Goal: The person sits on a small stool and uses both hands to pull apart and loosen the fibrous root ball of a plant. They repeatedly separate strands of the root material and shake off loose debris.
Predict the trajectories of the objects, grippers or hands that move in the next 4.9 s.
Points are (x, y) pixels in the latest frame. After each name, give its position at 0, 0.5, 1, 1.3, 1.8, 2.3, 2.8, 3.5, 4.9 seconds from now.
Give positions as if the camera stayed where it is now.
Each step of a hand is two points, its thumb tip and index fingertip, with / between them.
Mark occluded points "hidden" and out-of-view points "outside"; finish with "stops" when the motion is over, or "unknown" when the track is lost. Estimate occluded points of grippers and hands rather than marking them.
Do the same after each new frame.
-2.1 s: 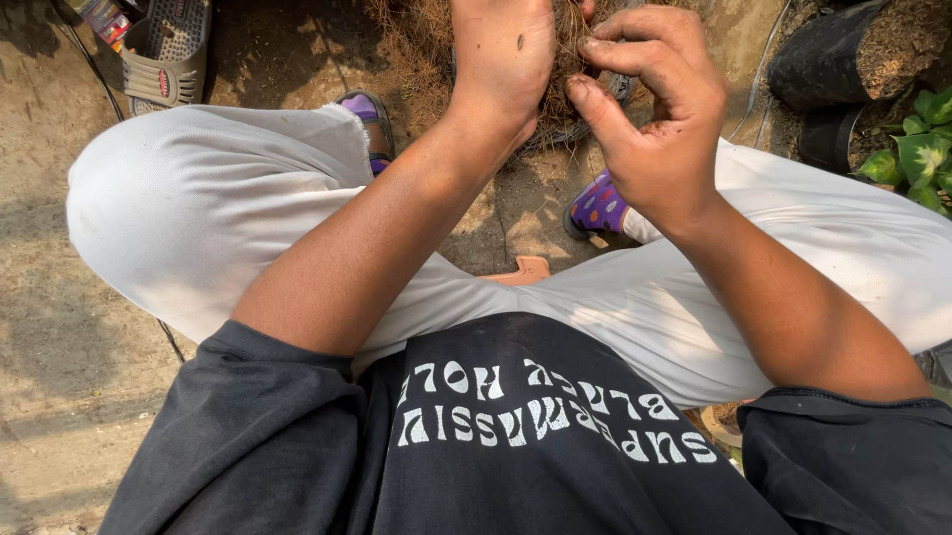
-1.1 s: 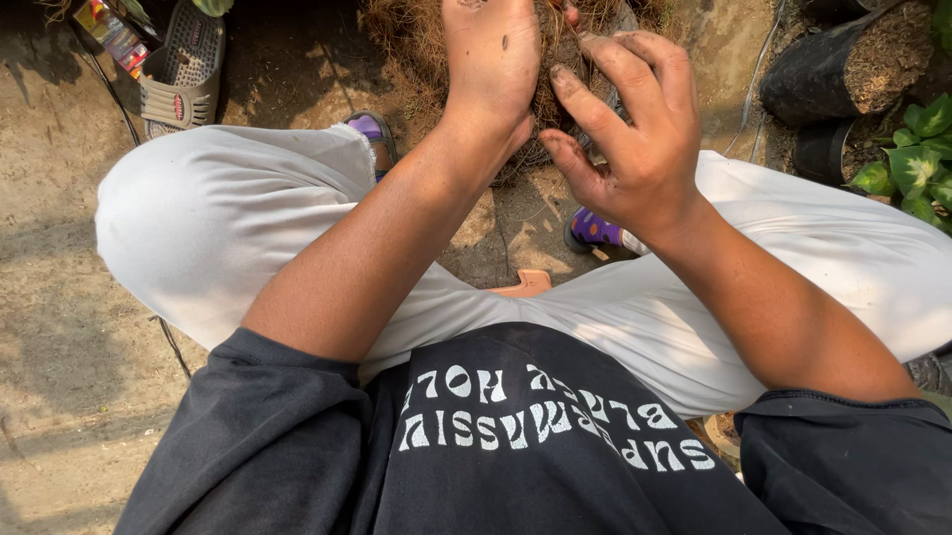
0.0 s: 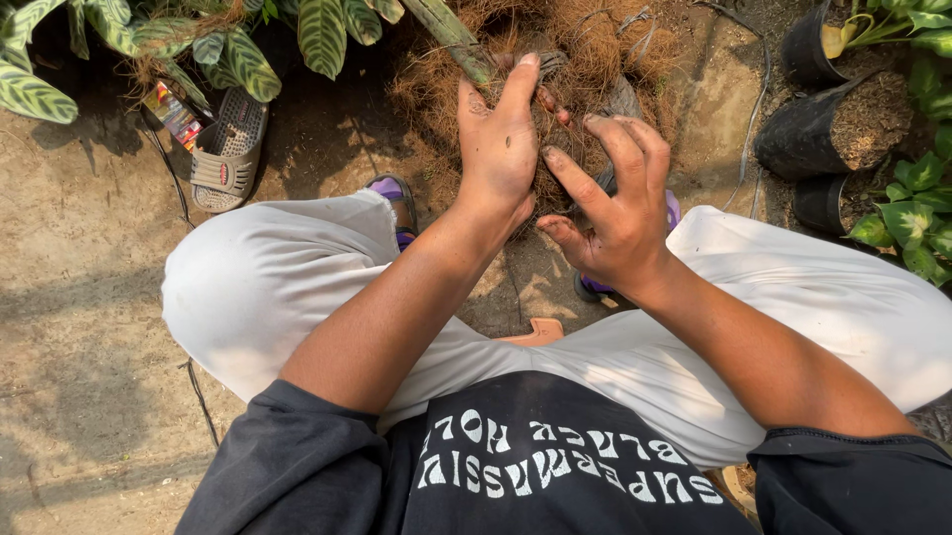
left hand: (529, 56)/(523, 56) (531, 55)/(521, 57) (523, 71)/(517, 72) (516, 77)/(506, 73) (513, 80)/(501, 77) (516, 77)/(504, 71) (517, 69)/(510, 68) (488, 69)/(480, 69) (538, 82)/(509, 48)
right hand: (531, 221)/(553, 153) (544, 211)/(568, 161) (542, 214)/(565, 164) (541, 207)/(555, 169) (538, 223)/(550, 170) (530, 222)/(546, 172) (543, 218)/(556, 179) (527, 209)/(538, 170) (572, 171)/(572, 133)

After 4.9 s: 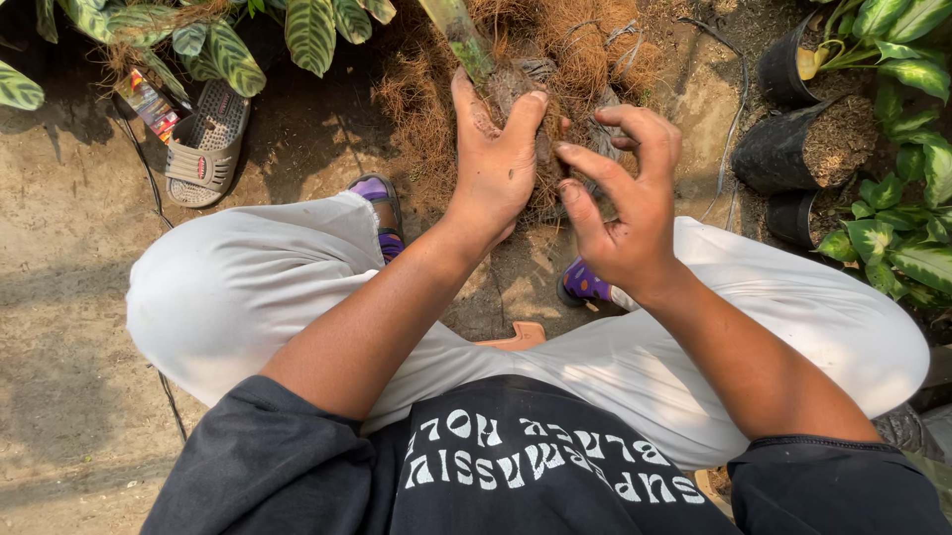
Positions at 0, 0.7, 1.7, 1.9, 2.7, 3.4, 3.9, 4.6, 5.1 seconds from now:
long-leaved plant with fibrous root ball: (538, 141) (545, 146) (549, 146) (555, 148) (559, 146) (583, 133) (550, 141) (569, 130) (540, 131)
left hand: (534, 100)/(506, 64) (544, 105)/(520, 55) (557, 108)/(556, 57) (563, 110)/(564, 60) (558, 108)/(560, 65) (552, 114)/(531, 51) (527, 90)/(521, 73) (537, 84)/(528, 61) (506, 81)/(497, 63)
right hand: (564, 189)/(565, 153) (589, 222)/(622, 132) (579, 225)/(592, 141) (579, 220)/(600, 135) (603, 218)/(642, 134) (596, 177)/(617, 129) (582, 184)/(582, 149) (595, 159)/(613, 111) (555, 191)/(558, 144)

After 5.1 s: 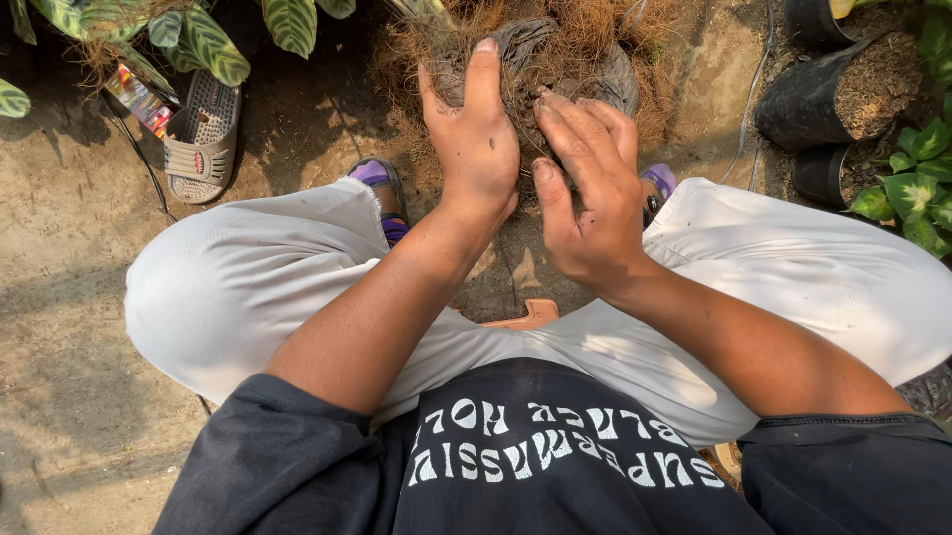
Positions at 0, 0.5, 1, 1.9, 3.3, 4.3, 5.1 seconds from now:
long-leaved plant with fibrous root ball: (524, 101) (517, 95) (522, 94) (505, 90) (558, 130) (570, 142) (517, 118)
left hand: (482, 48)/(472, 29) (450, 52)/(481, 7) (469, 58)/(481, 30) (461, 64)/(469, 37) (505, 87)/(502, 38) (534, 123)/(530, 72) (454, 62)/(486, 38)
right hand: (544, 167)/(542, 115) (557, 162)/(569, 130) (553, 148)/(564, 131) (481, 238)/(525, 109) (630, 67)/outside (596, 108)/(602, 19) (528, 174)/(551, 134)

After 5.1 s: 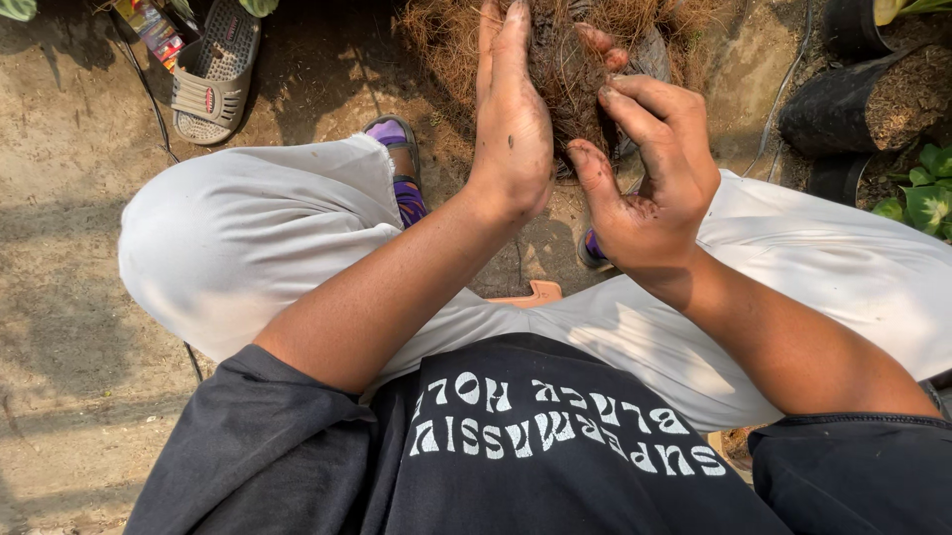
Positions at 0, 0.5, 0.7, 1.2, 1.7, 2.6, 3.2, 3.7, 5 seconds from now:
long-leaved plant with fibrous root ball: (565, 82) (564, 74) (560, 81) (567, 78) (579, 80) (571, 69) (561, 61) (572, 71) (579, 76)
left hand: (506, 16)/outside (511, 12)/outside (500, 1)/outside (574, 15)/outside (606, 24)/outside outside outside (576, 1)/(573, 6) (579, 15)/(572, 6)
right hand: (571, 140)/(604, 96) (572, 127)/(587, 99) (579, 147)/(635, 92) (567, 126)/(576, 116) (574, 115)/(593, 101) (558, 118)/(574, 112) (561, 165)/(564, 140) (523, 264)/(566, 140) (607, 121)/(624, 112)

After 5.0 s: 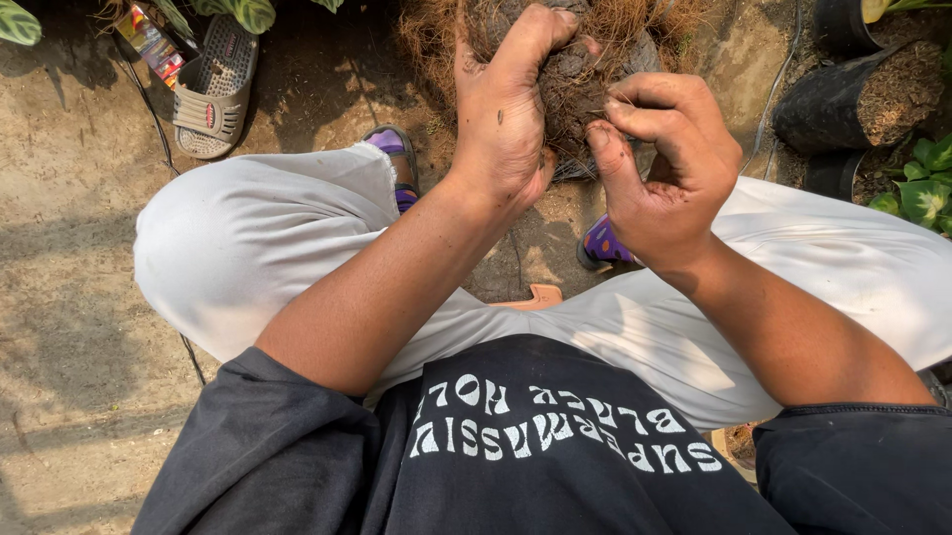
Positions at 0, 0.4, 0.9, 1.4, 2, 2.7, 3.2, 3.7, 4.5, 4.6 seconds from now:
long-leaved plant with fibrous root ball: (565, 82) (554, 81) (558, 80) (560, 77) (563, 81) (562, 83) (566, 73) (556, 67) (538, 149) (545, 166)
left hand: (563, 24)/(556, 15) (544, 8)/(533, 0) (542, 14)/(526, 5) outside (561, 17)/outside (571, 28)/outside (594, 38)/outside outside (452, 78)/(521, 71) (467, 92)/(537, 87)
right hand: (594, 124)/(610, 116) (560, 127)/(586, 99) (568, 122)/(584, 117) (580, 133)/(609, 106) (568, 130)/(594, 109) (569, 144)/(587, 90) (585, 128)/(635, 51) (587, 116)/(599, 59) (586, 206)/(599, 150) (597, 226)/(611, 172)

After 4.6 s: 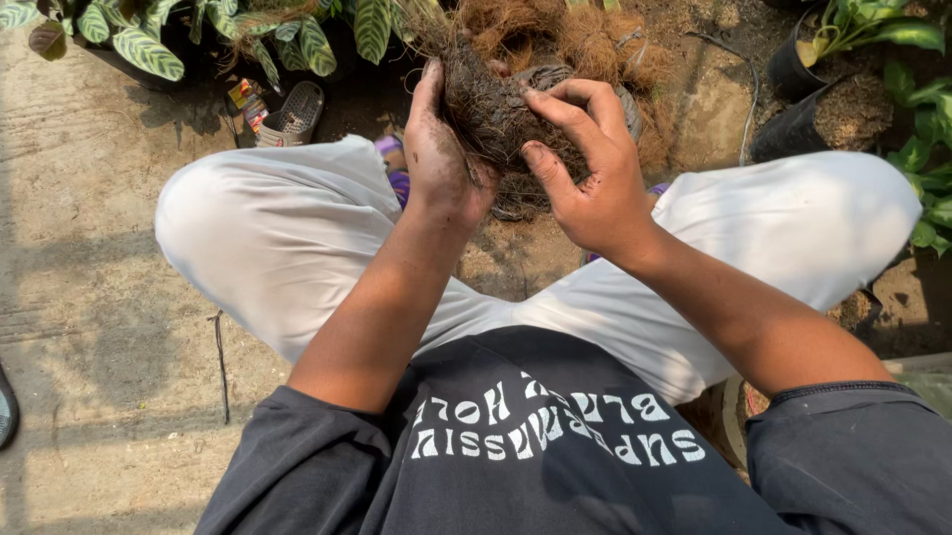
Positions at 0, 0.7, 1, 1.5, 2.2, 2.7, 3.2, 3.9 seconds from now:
long-leaved plant with fibrous root ball: (488, 107) (520, 186) (497, 182) (501, 189) (503, 192) (499, 192) (504, 190) (501, 198)
left hand: (432, 59)/(480, 51) (499, 145)/(505, 141) (466, 130)/(496, 135) (490, 146)/(491, 138) (494, 151)/(484, 133) (486, 146)/(488, 141) (487, 148)/(479, 135) (478, 165)/(510, 167)
right hand: (529, 152)/(531, 101) (551, 218)/(571, 174) (524, 214)/(538, 172) (518, 213)/(526, 170) (518, 210)/(536, 169) (517, 219)/(536, 176) (509, 223)/(525, 182) (510, 228)/(529, 187)

